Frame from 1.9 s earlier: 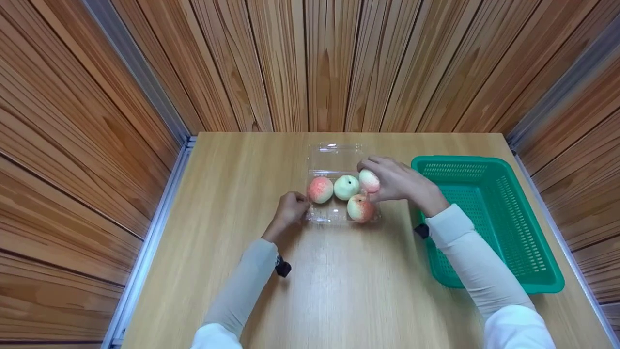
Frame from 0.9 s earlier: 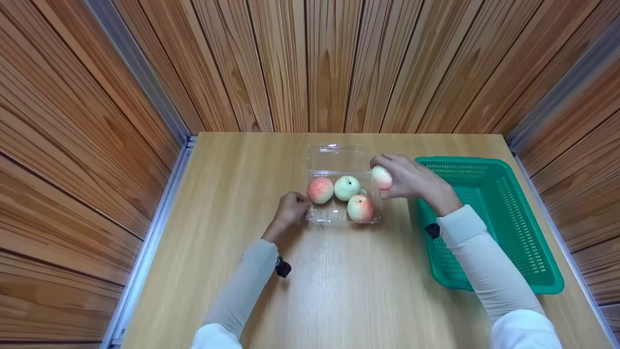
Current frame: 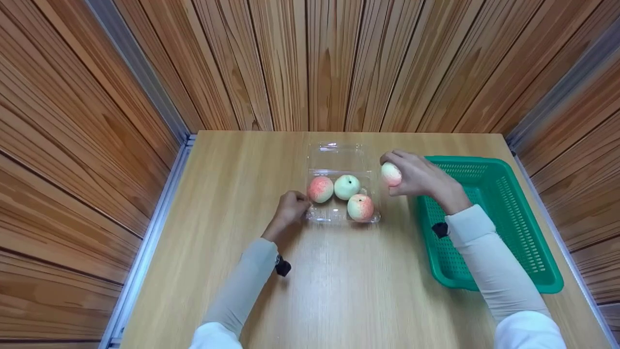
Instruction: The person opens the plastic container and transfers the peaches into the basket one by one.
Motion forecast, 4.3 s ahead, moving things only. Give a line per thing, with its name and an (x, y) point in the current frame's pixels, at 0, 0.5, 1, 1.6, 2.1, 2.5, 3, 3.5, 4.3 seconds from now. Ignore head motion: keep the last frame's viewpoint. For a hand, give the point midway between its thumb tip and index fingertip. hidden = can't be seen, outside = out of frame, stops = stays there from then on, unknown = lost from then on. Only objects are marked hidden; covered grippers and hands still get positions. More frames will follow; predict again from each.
pink and cream peach: (392, 174) (399, 172) (405, 170) (413, 167) (420, 166) (424, 167) (429, 168) (432, 170) (437, 175)
right hand: (390, 179) (395, 176) (401, 174) (407, 171) (414, 170) (420, 171) (424, 172) (426, 172) (432, 177)

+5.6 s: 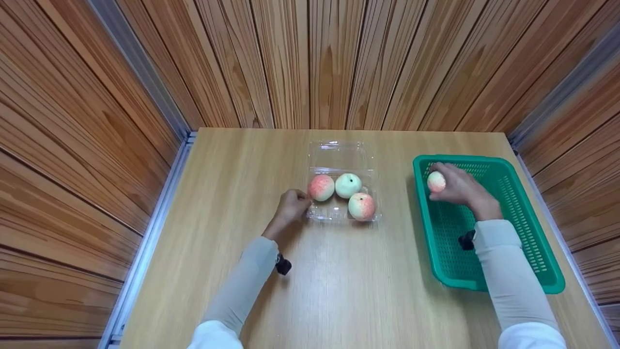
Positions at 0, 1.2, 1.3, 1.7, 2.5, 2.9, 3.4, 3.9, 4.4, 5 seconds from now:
pink and cream peach: (438, 182) (436, 188) (435, 189) (435, 191) (436, 195) stops
right hand: (432, 183) (430, 189) stops

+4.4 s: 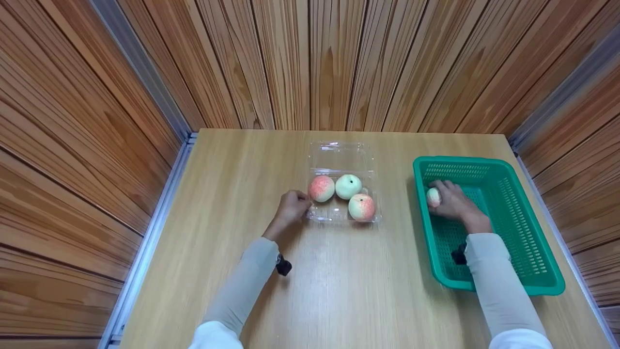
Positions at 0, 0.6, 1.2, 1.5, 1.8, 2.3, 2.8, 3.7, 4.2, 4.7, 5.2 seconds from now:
right hand: (432, 197) (432, 195) (433, 192) (434, 192) (434, 191) (436, 188) (435, 187) (435, 184) (430, 181) (426, 179) (423, 177)

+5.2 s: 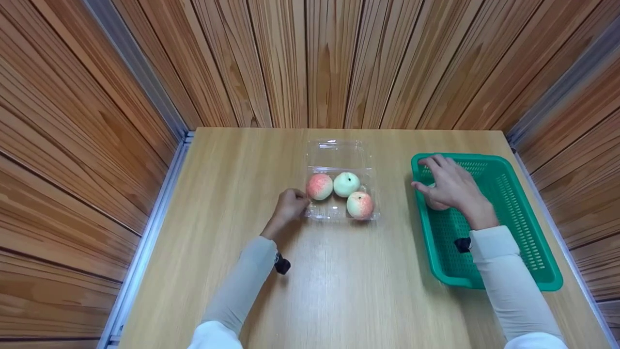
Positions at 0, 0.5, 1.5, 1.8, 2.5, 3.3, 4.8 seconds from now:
right hand: (421, 174) (416, 175) (406, 176) (402, 176) (393, 178) (384, 179) (365, 182)

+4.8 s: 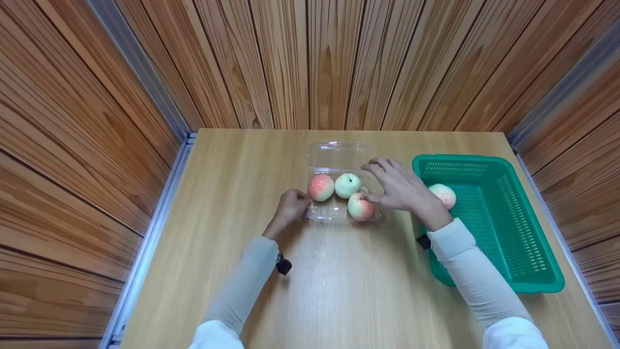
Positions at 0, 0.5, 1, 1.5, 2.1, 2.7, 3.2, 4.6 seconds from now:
right hand: (366, 183) (362, 187) (358, 190) (355, 196) (354, 201) (352, 205) stops

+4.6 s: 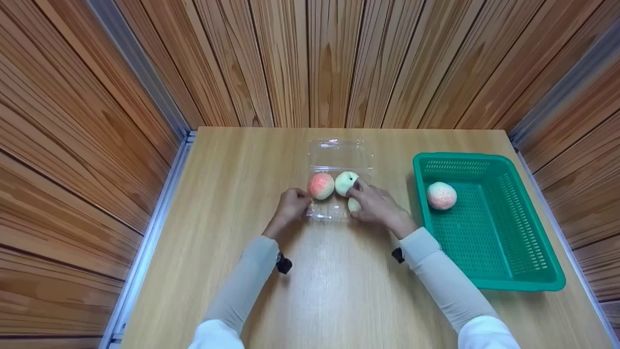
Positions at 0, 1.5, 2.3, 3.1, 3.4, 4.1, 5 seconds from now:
red and pale green peach: (358, 205) (359, 204) (360, 201) (360, 200) (360, 198) (361, 192) (362, 187)
right hand: (352, 206) (354, 206) (355, 203) (355, 202) (355, 201) (356, 195) (356, 190)

